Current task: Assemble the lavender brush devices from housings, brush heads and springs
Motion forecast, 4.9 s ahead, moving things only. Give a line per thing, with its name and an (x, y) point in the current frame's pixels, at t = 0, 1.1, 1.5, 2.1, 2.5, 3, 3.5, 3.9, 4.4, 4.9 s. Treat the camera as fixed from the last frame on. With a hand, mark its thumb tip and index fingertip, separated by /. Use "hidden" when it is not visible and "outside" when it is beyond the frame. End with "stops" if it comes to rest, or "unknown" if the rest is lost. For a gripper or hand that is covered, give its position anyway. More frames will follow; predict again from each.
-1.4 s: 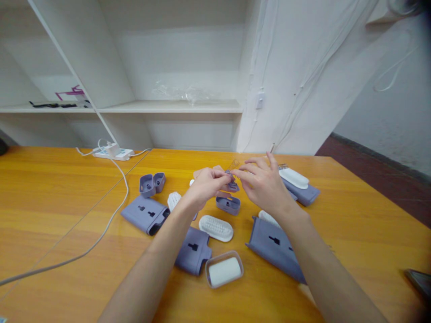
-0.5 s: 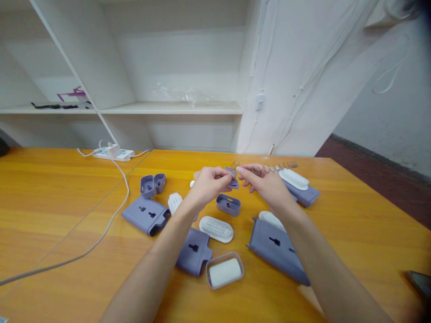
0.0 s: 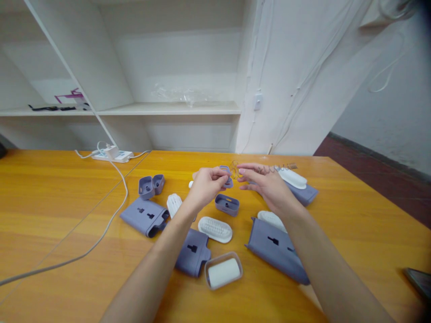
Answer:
small lavender slotted plate: (227, 177) (232, 184) (233, 184) (226, 185) (227, 184) (227, 181) (226, 178) (228, 180) (230, 179) (230, 176)
metal coil spring: (271, 169) (273, 168) (274, 169) (259, 170) (260, 173) (258, 169) (258, 168) (256, 165) (261, 179) (266, 180)
left hand: (230, 177)/(233, 178) (237, 180)/(235, 172) (237, 180)/(237, 176) (231, 184)/(230, 173) (230, 183)/(229, 170) (231, 178)/(229, 168) (231, 179)/(227, 165) (231, 184)/(230, 166) (232, 185)/(231, 164) (233, 180)/(232, 164)
right hand: (239, 170)/(238, 169) (241, 177)/(237, 168) (241, 177)/(238, 169) (233, 186)/(229, 177) (236, 187)/(235, 179) (234, 187)/(234, 177) (229, 188)/(229, 177) (230, 187)/(230, 177) (236, 185)/(230, 178) (240, 182)/(233, 178)

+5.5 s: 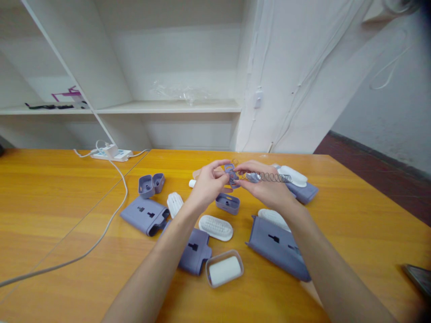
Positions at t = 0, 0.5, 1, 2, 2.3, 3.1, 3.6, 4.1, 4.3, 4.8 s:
metal coil spring: (264, 178) (259, 172) (256, 171) (257, 167) (257, 162) (258, 161) (259, 163) (262, 185) (262, 183) (262, 179)
right hand: (238, 179)/(234, 173) (234, 181)/(233, 171) (236, 182)/(232, 176) (231, 183)/(231, 178) (231, 182)/(233, 178) (234, 183)/(233, 175) (238, 177)/(234, 163) (237, 178)/(235, 171) stops

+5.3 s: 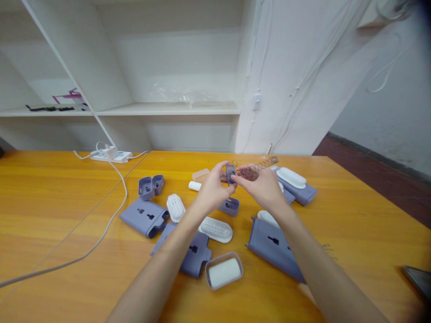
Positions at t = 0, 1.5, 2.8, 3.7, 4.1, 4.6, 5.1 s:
small lavender slotted plate: (230, 174) (220, 170) (244, 202) (243, 205) stops
metal coil spring: (256, 168) (246, 163) (246, 182) (244, 186) stops
small lavender end cap: (229, 206) (229, 206) (231, 205) (213, 197) (222, 209) stops
left hand: (236, 185)/(233, 165) (230, 181)/(223, 157) (231, 218)/(233, 198) (220, 195)/(217, 187) (228, 209)/(222, 199) (221, 188)/(217, 190) (210, 195)/(210, 191)
right hand: (234, 176)/(236, 173) (270, 154)/(270, 159) (243, 194)/(243, 192) (253, 184)/(255, 176) (251, 182)/(255, 184) (242, 192)/(250, 199) (236, 200)/(239, 204)

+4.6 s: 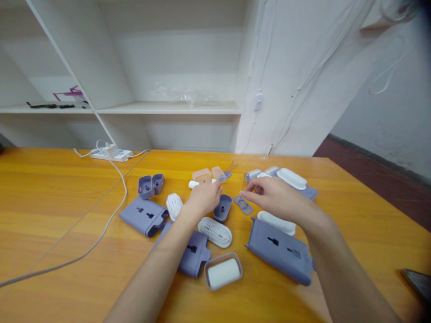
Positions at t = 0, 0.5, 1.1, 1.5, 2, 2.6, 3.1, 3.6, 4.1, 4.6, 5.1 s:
white roller: (214, 182) (214, 192) (242, 188) (253, 181) (270, 172) (250, 168) (246, 167) (236, 172) (233, 177) (241, 177) (232, 171)
lavender brush housing: (280, 250) (280, 250) (280, 250) (279, 251) (241, 231) (202, 172) (221, 176) (218, 180) (213, 187) (219, 183) (216, 184)
left hand: (221, 188)/(217, 190) (210, 195)/(210, 191) (252, 210)/(234, 207) (269, 251)/(248, 241) (241, 194)/(229, 203) (198, 161)/(197, 160) (227, 186)/(229, 170) (224, 190)/(224, 170) (223, 189)/(224, 170) (227, 187)/(228, 168) (226, 186)/(228, 166)
right hand: (242, 192)/(250, 199) (236, 200)/(239, 204) (240, 170)/(238, 173) (251, 162)/(251, 165) (269, 151)/(266, 155) (253, 159)/(249, 162) (241, 165)/(244, 153) (235, 173)/(233, 158) (230, 182)/(223, 166) (237, 180)/(227, 168) (231, 176)/(224, 159)

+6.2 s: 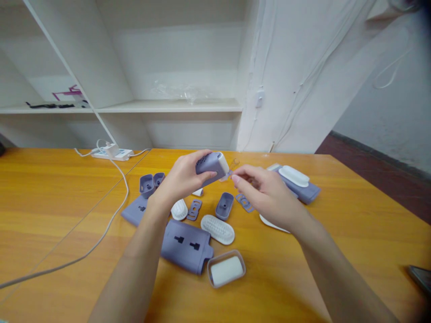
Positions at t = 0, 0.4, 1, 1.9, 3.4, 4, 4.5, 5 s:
white roller: (224, 164) (218, 161) (195, 152) (207, 162) (223, 157) (226, 161) stops
lavender brush housing: (209, 169) (204, 167) (179, 163) (192, 170) (207, 174) (210, 179) stops
clear plastic roller cover: (222, 175) (222, 175) (218, 169) (221, 163) (225, 155) (228, 158) stops
left hand: (215, 173)/(215, 153) (210, 170)/(208, 151) (187, 162)/(183, 145) (198, 169)/(196, 152) (217, 172)/(214, 151) (219, 175)/(220, 156) stops
right hand: (235, 181)/(229, 185) (236, 216)/(228, 217) (214, 183)/(211, 177) (224, 163)/(225, 157) (230, 153)/(223, 154) (233, 152)/(222, 149) (228, 154)/(220, 151) (227, 156)/(221, 149)

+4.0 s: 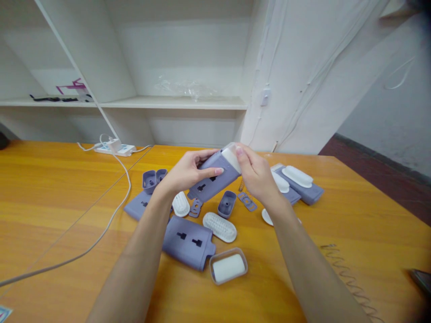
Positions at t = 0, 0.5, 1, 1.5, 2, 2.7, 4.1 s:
white roller: (231, 159) (230, 160) (229, 159) (230, 154) (249, 146) (265, 143) (242, 156)
lavender brush housing: (214, 176) (213, 176) (213, 176) (213, 175) (227, 168) (237, 152) (220, 170)
clear plastic roller cover: (234, 156) (231, 157) (231, 156) (232, 152) (251, 145) (269, 142) (245, 155)
white oval brush head: (220, 227) (220, 227) (220, 227) (220, 227) (220, 227) (227, 230) (199, 146)
left hand: (224, 172)/(225, 153) (225, 174)/(226, 154) (225, 172)/(225, 153) (226, 170)/(225, 150) (219, 156)/(221, 157) (226, 248)/(221, 216) (212, 149)/(204, 154)
right hand: (239, 149)/(227, 147) (234, 152)/(225, 148) (233, 153)/(226, 147) (228, 158)/(222, 149) (238, 153)/(241, 138) (253, 142)/(257, 136) (233, 153)/(244, 150)

